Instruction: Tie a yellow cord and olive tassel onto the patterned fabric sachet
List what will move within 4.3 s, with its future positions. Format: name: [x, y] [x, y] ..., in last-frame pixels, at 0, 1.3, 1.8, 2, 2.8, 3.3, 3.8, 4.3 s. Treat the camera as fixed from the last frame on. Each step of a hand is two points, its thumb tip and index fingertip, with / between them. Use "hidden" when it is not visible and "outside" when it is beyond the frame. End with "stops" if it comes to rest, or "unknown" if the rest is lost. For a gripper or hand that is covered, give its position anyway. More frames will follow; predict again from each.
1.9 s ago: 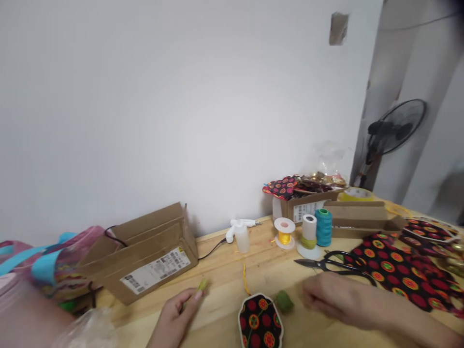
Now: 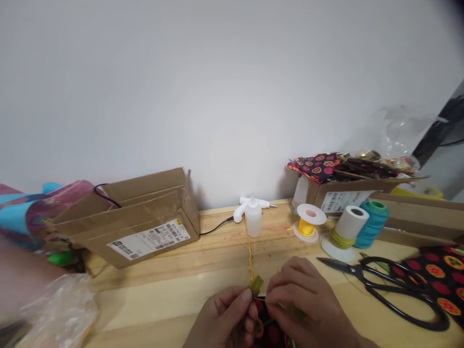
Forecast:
olive ribbon tassel: [255, 287] hidden [245, 290] [251, 291] [260, 300] [239, 279] stops
left hand: [258, 293]/[257, 308] outside/[261, 281] [231, 282]/[233, 251] [240, 290]/[236, 252] [264, 303]/[272, 336] [241, 281]/[250, 289] stops
right hand: [272, 297]/[270, 307] [258, 248]/[262, 253] [272, 262]/[268, 263] [265, 268]/[258, 271] [261, 274]/[260, 283] [258, 288]/[249, 289] [259, 287]/[258, 296] [257, 285]/[253, 291]

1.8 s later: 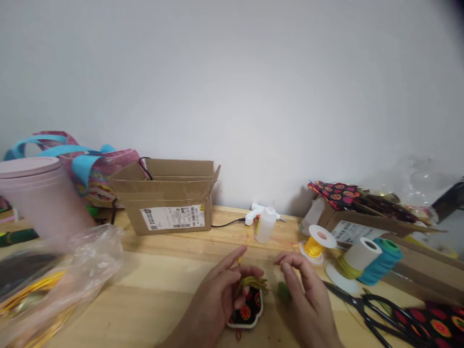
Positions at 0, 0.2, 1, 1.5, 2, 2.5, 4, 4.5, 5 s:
olive ribbon tassel: [253, 284] [261, 285] [270, 295] [252, 271] stops
left hand: [244, 272]/[244, 247] [252, 282]/[249, 248] [276, 298]/[278, 329] [256, 273]/[261, 283] [254, 273]/[258, 285] [255, 274]/[259, 284] [257, 276]/[262, 288] [257, 276]/[262, 289] [256, 272]/[260, 287]
right hand: [286, 265]/[281, 266] [279, 268]/[270, 270] [274, 272]/[271, 281] [271, 283]/[263, 281] [271, 283]/[269, 291] [269, 281]/[264, 285] [270, 277]/[267, 290] [269, 280]/[266, 289] [273, 275]/[270, 286]

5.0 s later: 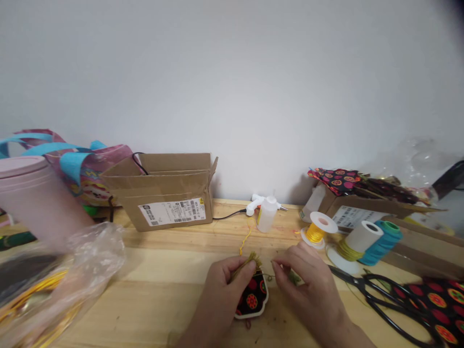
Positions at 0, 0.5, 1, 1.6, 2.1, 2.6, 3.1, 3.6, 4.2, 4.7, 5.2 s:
left hand: [260, 260]/[264, 274] [261, 262]/[263, 281] [259, 263]/[263, 281] [258, 262]/[263, 279] [258, 262]/[262, 279] [258, 262]/[262, 280] [259, 262]/[262, 281] [259, 262]/[263, 281] [259, 263]/[264, 280] [260, 264]/[262, 283] [259, 264]/[261, 284]
right hand: [277, 262]/[274, 272] [273, 269]/[271, 278] [275, 265]/[275, 278] [272, 269]/[271, 282] [272, 269]/[272, 284] [275, 266]/[275, 283] [274, 269]/[273, 284] [275, 269]/[274, 286] [276, 271]/[276, 287] [274, 274]/[274, 290] [275, 272]/[274, 286]

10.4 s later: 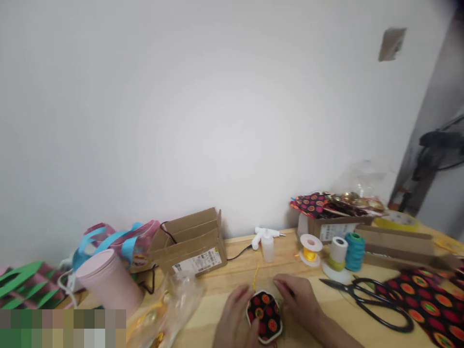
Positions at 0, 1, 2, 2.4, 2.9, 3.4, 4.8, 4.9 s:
olive ribbon tassel: hidden [271, 275] [263, 279] stops
left hand: [245, 322]/[248, 296] [273, 285]/[273, 287] [266, 281]/[270, 285] [267, 281]/[270, 286] [263, 281]/[270, 286] [265, 282]/[270, 288] [270, 283]/[271, 297] [270, 284]/[271, 296]
right hand: [277, 281]/[275, 293] [286, 264]/[280, 268] [283, 275]/[281, 281] [280, 276]/[283, 288] [281, 274]/[278, 276] [277, 278]/[275, 281] [275, 285]/[273, 289] [276, 284]/[275, 290]

